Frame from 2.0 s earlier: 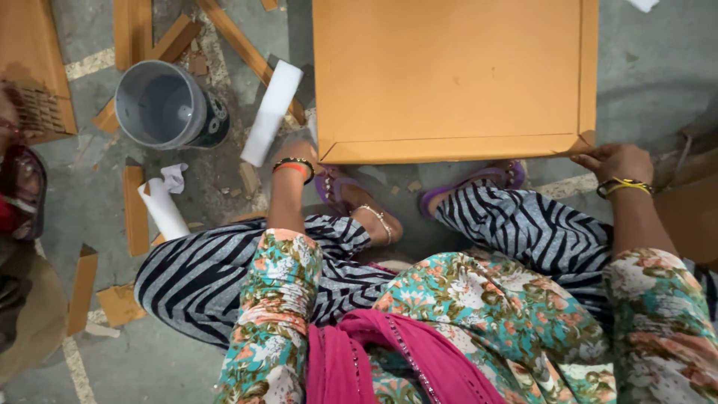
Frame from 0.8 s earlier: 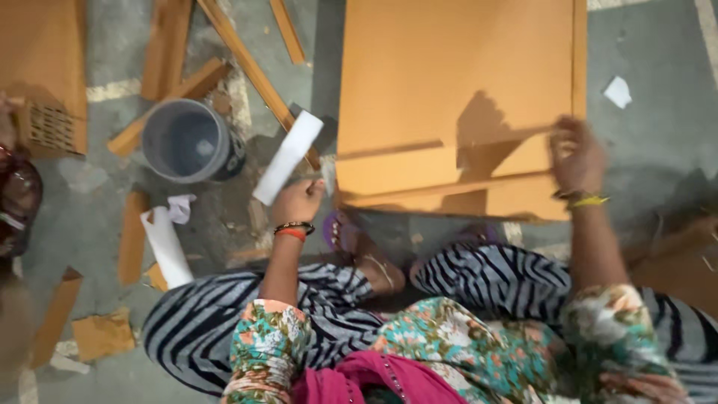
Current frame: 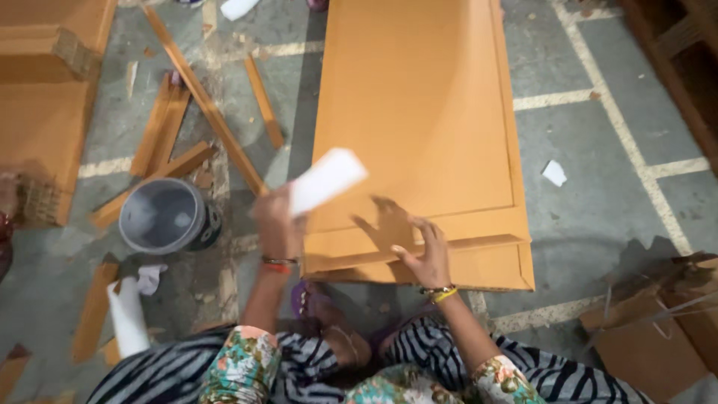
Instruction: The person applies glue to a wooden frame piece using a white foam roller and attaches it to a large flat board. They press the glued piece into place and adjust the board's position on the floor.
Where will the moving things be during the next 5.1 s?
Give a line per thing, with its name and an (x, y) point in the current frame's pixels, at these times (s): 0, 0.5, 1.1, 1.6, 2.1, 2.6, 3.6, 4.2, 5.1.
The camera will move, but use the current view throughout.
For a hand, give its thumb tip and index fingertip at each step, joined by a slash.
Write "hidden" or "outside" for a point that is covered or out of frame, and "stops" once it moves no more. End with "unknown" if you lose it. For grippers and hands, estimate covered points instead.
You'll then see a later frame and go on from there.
white foam strip: (317, 186) (417, 198) (307, 193) (281, 220) (391, 155) (274, 157) (168, 191) (199, 162) (256, 157)
notched brown angle frame piece: (413, 244) (400, 228) (369, 226) (369, 226) (403, 231) (390, 237) (406, 224) (400, 222) (306, 195)
left hand: (308, 214)/(295, 189) (292, 238)/(277, 213) (310, 235)/(293, 208) (288, 228)/(276, 203) (309, 253)/(296, 222) (287, 255)/(290, 251) (334, 251)/(335, 236) (320, 242)/(320, 230) (186, 225)/(206, 204)
right hand: (397, 248)/(409, 227) (445, 211)/(434, 212) (341, 199)/(336, 203) (322, 198)/(311, 175) (374, 161)/(373, 162) (282, 172)/(281, 159) (186, 210)/(202, 195) (215, 153)/(214, 170) (276, 175)/(276, 160)

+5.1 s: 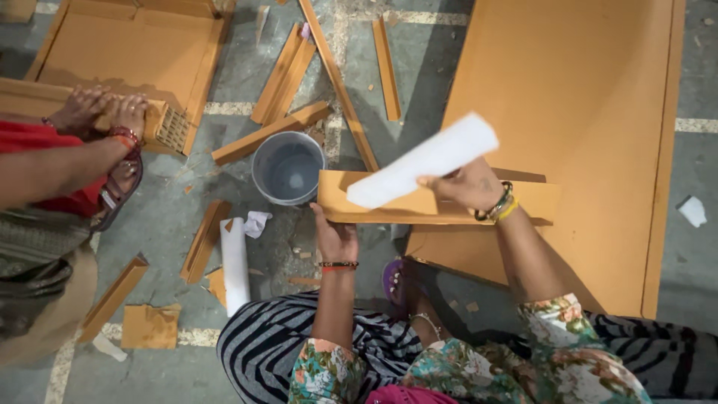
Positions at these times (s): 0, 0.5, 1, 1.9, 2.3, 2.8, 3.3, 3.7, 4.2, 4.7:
white foam strip: (423, 160) (408, 227) (493, 244) (515, 232) (509, 276) (562, 277) (521, 280) (519, 263) (585, 265) (616, 229)
notched brown angle frame piece: (440, 202) (447, 213) (489, 235) (493, 240) (490, 238) (503, 245) (505, 244) (481, 240) stops
left hand: (311, 206)/(329, 189) (317, 206)/(344, 185) (359, 232)/(400, 221) (417, 267)/(410, 243) (412, 265)/(406, 251) (415, 274)/(376, 210) (418, 270)/(376, 204) (393, 258)/(356, 205) (384, 256)/(347, 202) (379, 251)/(341, 198)
right hand: (422, 178)/(422, 163) (404, 226)/(380, 209) (468, 236)/(441, 221) (493, 242)/(464, 219) (477, 254)/(451, 236) (534, 261)/(513, 248) (479, 254)/(455, 237) (498, 251)/(473, 239) (574, 265)/(549, 251) (570, 252)/(550, 227)

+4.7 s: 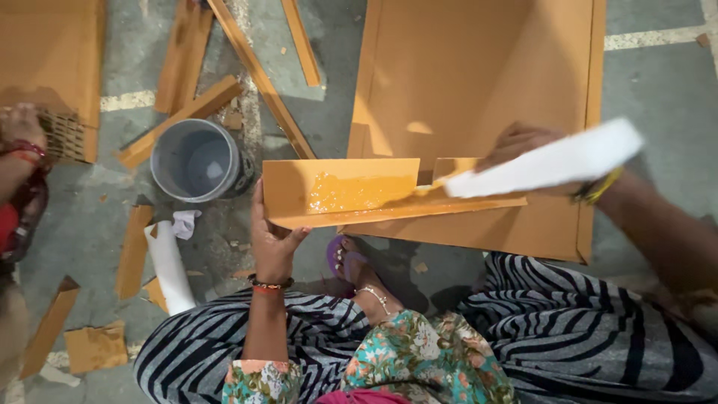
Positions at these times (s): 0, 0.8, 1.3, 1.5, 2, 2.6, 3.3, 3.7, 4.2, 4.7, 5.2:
white foam strip: (544, 162) (488, 220) (547, 197) (570, 150) (504, 199) (538, 186) (489, 187) (527, 191) (531, 189) (557, 209) (484, 226)
notched brown angle frame piece: (408, 193) (403, 195) (401, 193) (394, 189) (395, 189) (396, 193) (395, 192) (395, 189) (387, 187) (382, 184) (394, 189)
left hand: (311, 226)/(264, 177) (311, 232)/(262, 184) (303, 218)/(257, 176) (299, 213)/(256, 176) (306, 216)/(267, 177) (304, 226)/(258, 185) (306, 220)/(261, 180) (302, 220)/(257, 178) (286, 212)/(239, 177) (278, 213)/(240, 180) (298, 226)/(263, 187)
right hand: (504, 192)/(484, 169) (478, 198)/(455, 193) (549, 185)/(521, 183) (516, 179)/(502, 158) (464, 182)/(463, 166) (488, 179)/(505, 164) (443, 200)/(450, 177) (481, 192)/(489, 171) (481, 184)/(472, 166) (537, 181)/(509, 175) (458, 203)/(436, 190)

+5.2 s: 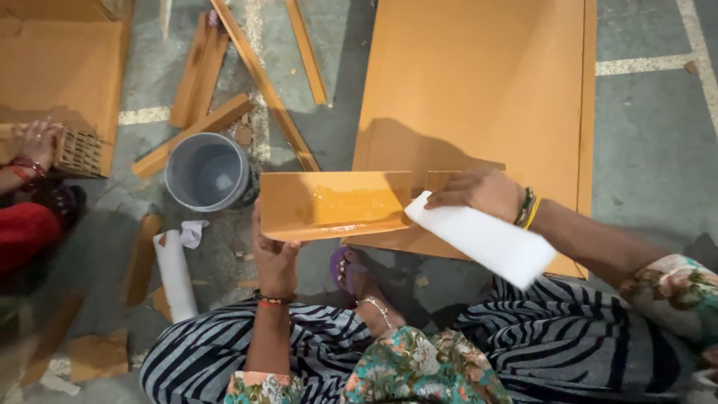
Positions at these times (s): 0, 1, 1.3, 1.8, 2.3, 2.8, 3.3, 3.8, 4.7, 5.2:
white foam strip: (481, 239) (496, 226) (492, 226) (458, 232) (406, 253) (493, 223) (482, 199) (434, 187) (365, 199) (392, 234)
notched brown angle frame piece: (393, 202) (394, 203) (395, 206) (400, 213) (428, 213) (410, 213) (411, 211) (413, 215) (396, 199) (425, 199)
left hand: (298, 239)/(264, 201) (297, 238)/(273, 207) (303, 245)/(283, 213) (320, 250)/(297, 221) (346, 249)/(325, 216) (335, 253)/(317, 223) (334, 248)/(299, 206) (344, 247)/(306, 206) (335, 246)/(300, 209) (350, 257)/(326, 214)
right hand: (455, 216)/(433, 204) (452, 199)/(433, 181) (450, 191)/(429, 179) (396, 188)/(372, 178) (359, 214)/(330, 204) (456, 212)/(436, 193) (414, 223)/(416, 198) (362, 220)/(361, 198) (371, 222)/(360, 205) (369, 240)/(353, 230)

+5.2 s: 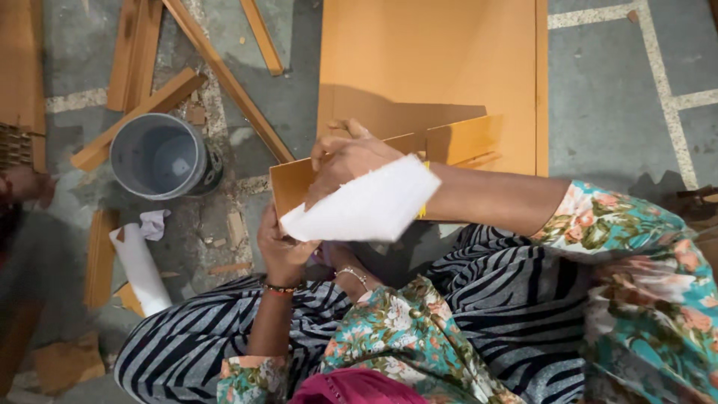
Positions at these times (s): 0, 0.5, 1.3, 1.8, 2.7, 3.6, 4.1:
white foam strip: (361, 205) (407, 222) (450, 178) (388, 178) (386, 274) (443, 254) (487, 200)
notched brown angle frame piece: (393, 166) (400, 175) (378, 171) (394, 181) (406, 172) (381, 186) (363, 185)
left hand: (321, 233)/(292, 192) (335, 242)/(299, 198) (313, 230)/(281, 188) (323, 234)/(301, 204) (332, 240)/(308, 201) (314, 251)/(288, 210) (295, 247)/(271, 212)
right hand: (338, 213)/(321, 204) (372, 213)/(350, 208) (428, 170)/(412, 165) (334, 219)/(305, 194) (359, 248)/(324, 232) (397, 225)/(361, 213) (476, 167)/(451, 167)

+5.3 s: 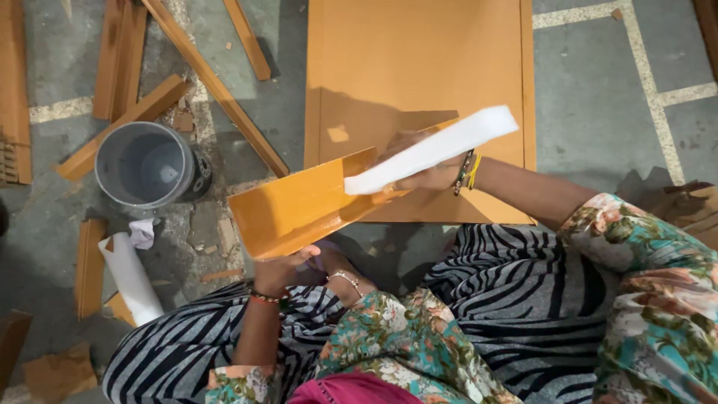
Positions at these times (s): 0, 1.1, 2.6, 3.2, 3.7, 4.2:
white foam strip: (432, 150) (391, 155) (425, 227) (436, 213) (471, 161) (502, 109)
notched brown angle frame piece: (350, 193) (367, 211) (343, 210) (342, 203) (333, 189) (334, 192)
left hand: (311, 247)/(301, 222) (334, 276)/(301, 217) (310, 262)/(268, 202) (297, 259)/(251, 200) (278, 240)/(223, 183) (268, 234)/(220, 182)
right hand: (398, 183)/(379, 161) (372, 238)/(349, 210) (373, 228)/(343, 211) (420, 192)/(407, 191) (466, 157)/(460, 155) (459, 146)/(464, 131)

